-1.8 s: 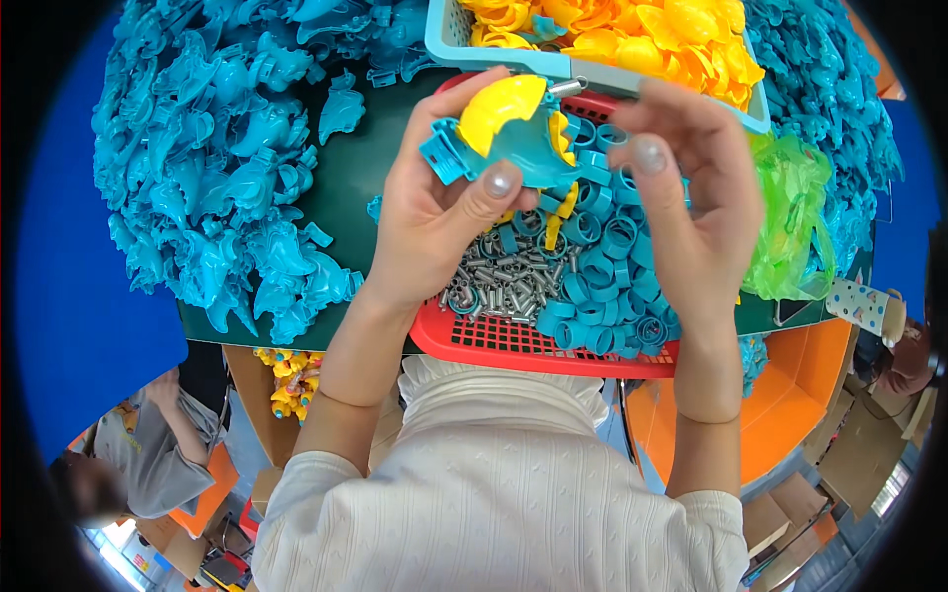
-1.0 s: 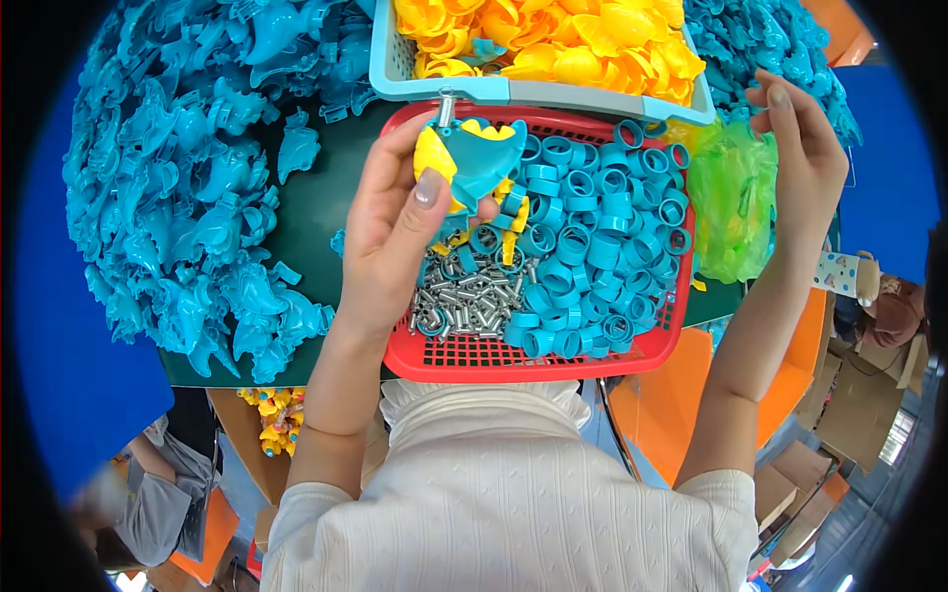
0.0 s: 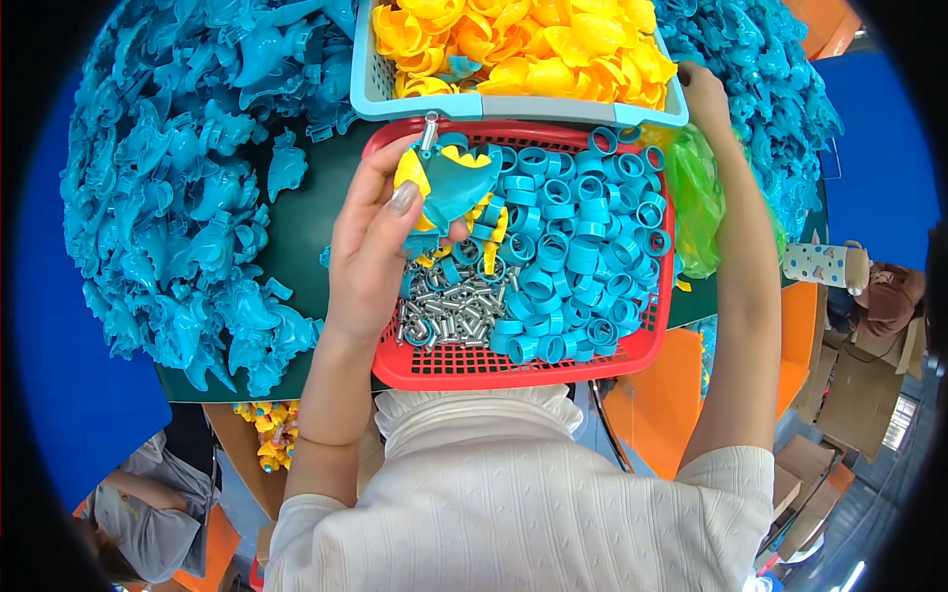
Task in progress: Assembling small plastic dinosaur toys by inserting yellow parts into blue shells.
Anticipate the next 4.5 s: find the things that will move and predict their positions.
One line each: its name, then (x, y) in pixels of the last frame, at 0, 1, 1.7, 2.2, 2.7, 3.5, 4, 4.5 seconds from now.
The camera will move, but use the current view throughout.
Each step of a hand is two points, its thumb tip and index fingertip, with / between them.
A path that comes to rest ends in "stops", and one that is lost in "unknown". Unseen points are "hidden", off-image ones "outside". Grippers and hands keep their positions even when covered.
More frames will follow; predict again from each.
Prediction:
blue dinosaur shell with yellow belly, spikes and spring: (446, 182) (429, 206) (438, 207) (465, 210) (471, 217) (480, 223) (481, 210) (482, 223)
blue dinosaur mating half shell: hidden (481, 132) (501, 184) (510, 183) (510, 187) (519, 200) (506, 217) (490, 248)
left hand: (409, 189)/(430, 143) (363, 222)/(420, 142) (482, 258)/(419, 180) (492, 270)/(451, 181) (500, 278)/(457, 187) (504, 292)/(476, 200) (516, 332)/(474, 162) (501, 278)/(478, 174)
right hand: (674, 80)/(679, 67) (568, 183)/(549, 99) (513, 231)/(519, 131) (512, 253)/(504, 127) (527, 253)/(505, 130) (537, 271)/(516, 149) (493, 280)/(527, 133) (507, 244)/(505, 193)

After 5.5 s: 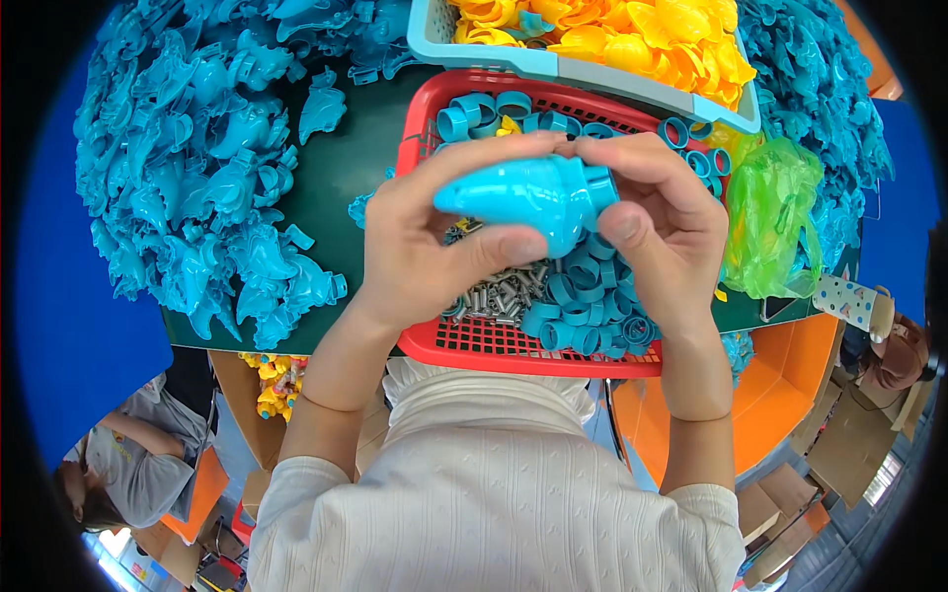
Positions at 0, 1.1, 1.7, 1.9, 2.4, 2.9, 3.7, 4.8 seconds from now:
blue dinosaur shell with yellow belly, spikes and spring: (526, 170) (519, 159) (490, 188) (488, 185) (467, 174) (505, 181) (489, 206) (485, 215)
blue dinosaur mating half shell: (526, 198) (537, 120) (529, 178) (526, 175) (500, 157) (531, 144) (528, 194) (528, 214)
left hand: (536, 242)/(538, 136) (476, 178)/(476, 67) (527, 195)/(496, 132) (518, 196)/(487, 134) (493, 182)/(446, 108) (517, 235)/(484, 114) (524, 209)/(493, 149) (516, 215)/(503, 164)
right hand: (594, 224)/(590, 150) (574, 197)/(573, 128) (564, 240)/(540, 157) (561, 240)/(536, 168) (498, 285)/(514, 149) (534, 252)/(565, 141) (537, 279)/(524, 174) (543, 307)/(526, 193)

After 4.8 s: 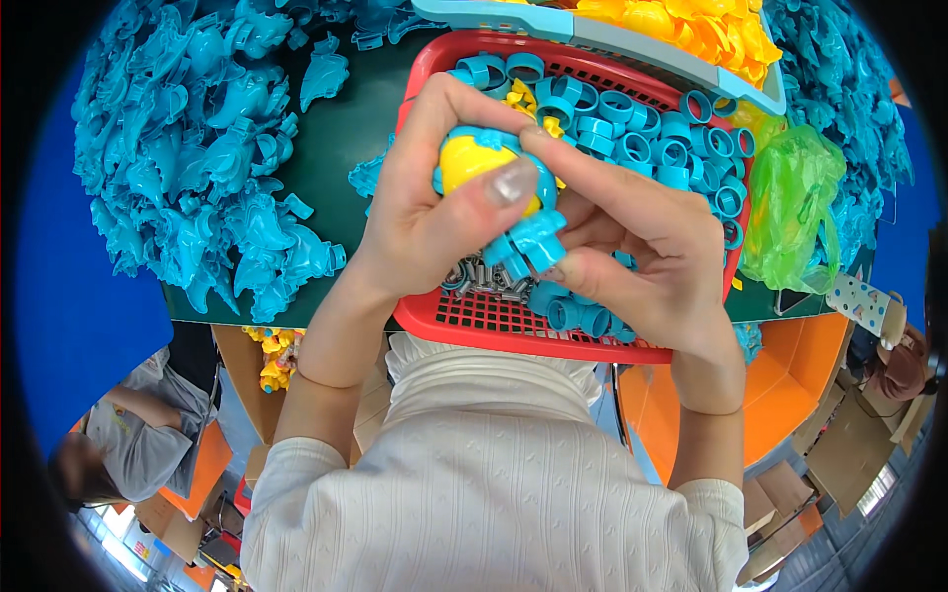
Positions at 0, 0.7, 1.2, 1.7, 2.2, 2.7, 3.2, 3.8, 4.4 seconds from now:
blue dinosaur shell with yellow belly, spikes and spring: (489, 178) (557, 151) (550, 139) (478, 153) (496, 161) (489, 167) (484, 156) (491, 168) (474, 148)
blue dinosaur mating half shell: (536, 178) (569, 107) (566, 97) (519, 152) (527, 138) (537, 180) (528, 151) (532, 174) (521, 145)
left hand: (522, 178)/(510, 124) (561, 234)/(462, 14) (571, 216)/(525, 50) (492, 142)/(500, 38) (564, 170)/(520, 109) (528, 149)/(497, 121) (557, 168)/(518, 100) (514, 126)/(508, 115) (473, 113)/(470, 54)
right hand: (551, 281)/(534, 155) (596, 205)/(618, 102) (575, 226)/(605, 123) (507, 261)/(531, 116) (560, 233)/(543, 128) (546, 246)/(533, 143) (539, 219)/(536, 129) (527, 253)/(530, 143) (513, 221)/(511, 110)

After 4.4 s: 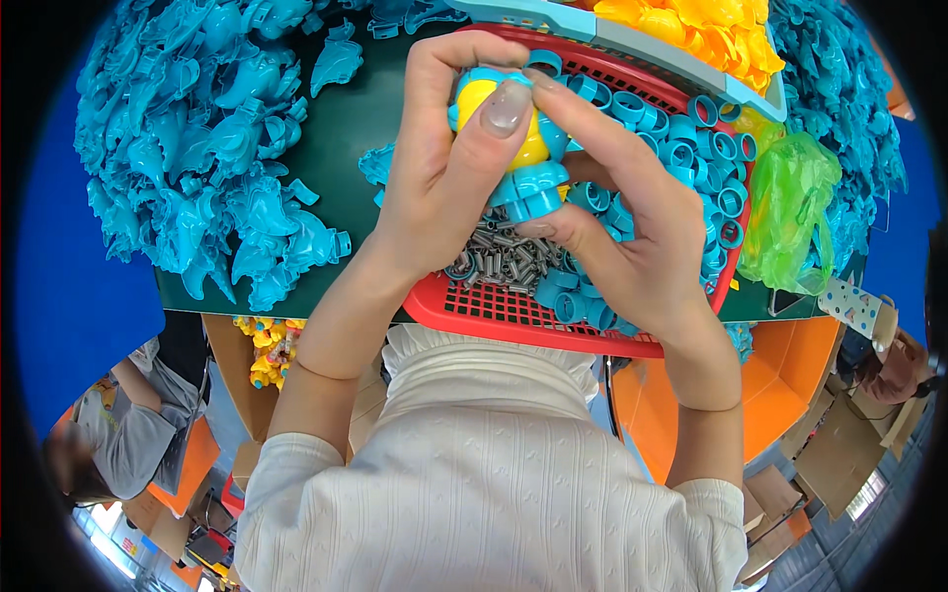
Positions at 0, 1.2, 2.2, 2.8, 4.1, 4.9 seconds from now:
blue dinosaur shell with yellow belly, spikes and spring: (504, 133) (544, 134) (523, 164) (524, 154) (522, 161) (591, 124)
blue dinosaur mating half shell: (550, 133) (578, 112) (561, 155) (556, 142) (560, 180) (633, 116)
left hand: (510, 98)/(504, 43) (569, 170)/(553, 60) (574, 190)/(552, 103) (582, 171)/(565, 72) (553, 156)/(548, 106) (595, 253)/(554, 36)
right hand: (533, 209)/(543, 99) (593, 188)/(598, 101) (595, 231)/(572, 130) (551, 235)/(553, 113) (577, 240)/(561, 136) (615, 187)/(616, 95)

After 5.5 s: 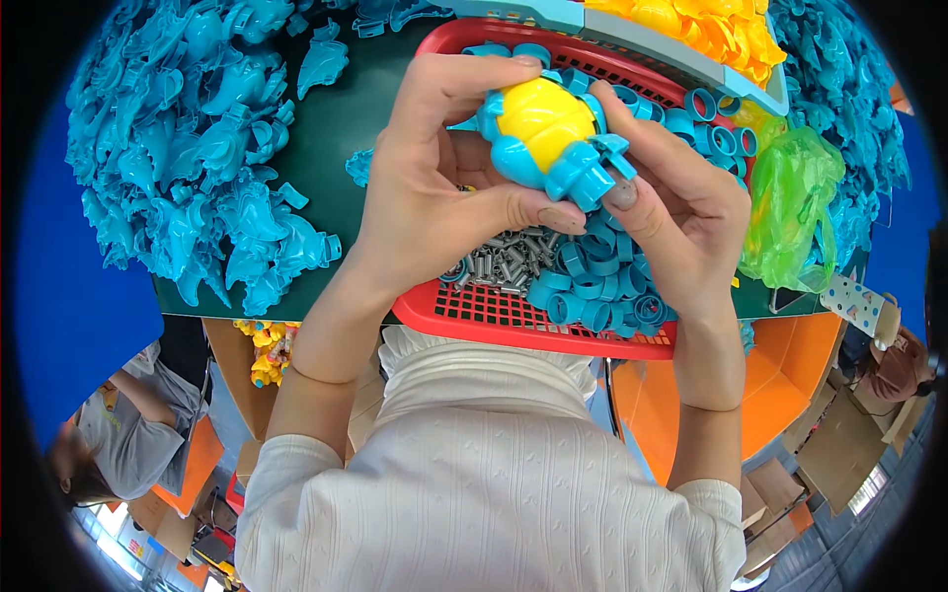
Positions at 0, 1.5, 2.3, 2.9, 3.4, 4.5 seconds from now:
blue dinosaur shell with yellow belly, spikes and spring: (545, 130) (552, 134) (552, 148) (564, 138) (459, 47) (491, 116)
blue dinosaur mating half shell: (590, 112) (594, 103) (568, 108) (575, 93) (475, 12) (506, 74)
left hand: (572, 234)/(524, 59) (565, 253)/(531, 75) (570, 234)/(565, 92) (570, 237)/(556, 68) (445, 47)/(429, 1) (508, 144)/(507, 48)
right hand: (600, 189)/(606, 95) (631, 178)/(618, 119) (584, 206)/(606, 100) (604, 205)/(618, 87) (551, 188)/(545, 169) (594, 156)/(597, 133)

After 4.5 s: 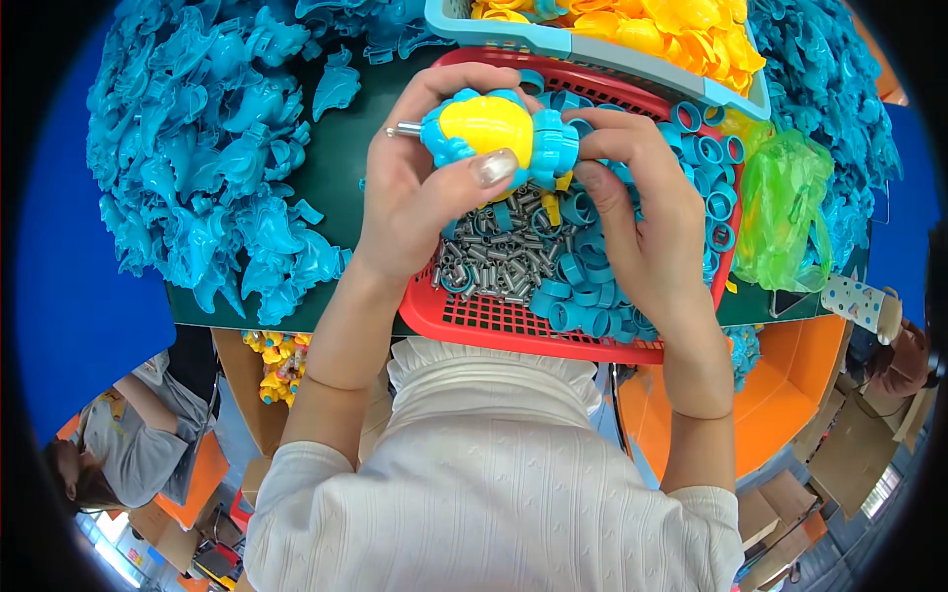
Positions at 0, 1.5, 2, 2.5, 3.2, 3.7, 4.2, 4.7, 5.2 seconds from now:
blue dinosaur shell with yellow belly, spikes and spring: (489, 136) (582, 151) (787, 351) hidden hidden hidden hidden hidden hidden
blue dinosaur mating half shell: (501, 99) (594, 111) (782, 345) hidden hidden hidden hidden hidden hidden
blue plastic ring: (579, 133) (653, 152) hidden hidden hidden hidden hidden hidden hidden
empty blue dinosaur half shell: (387, 186) (387, 186) (387, 186) (387, 186) (383, 200) (324, 147) (507, 112) (560, 161) (547, 162)
small metal spring: hidden hidden hidden hidden hidden hidden (527, 258) (624, 139) (604, 138)
left hand: (504, 161)/(501, 75) (564, 228)/(538, 64) (535, 173)/(548, 128) (372, 123)/(375, 88) (370, 182)/(360, 168) (276, 116)/(316, 33) (536, 122)/(498, 33) (569, 204)/(578, 113) (567, 199)/(567, 108)
right hand: (584, 170)/(585, 148) (647, 190)/(644, 107) (795, 381)/(794, 368) (844, 292)/(857, 281) (714, 218)/(710, 198) (529, 245)/(532, 231) (552, 266)/(545, 242) (619, 157)/(627, 126) (607, 150)/(613, 135)

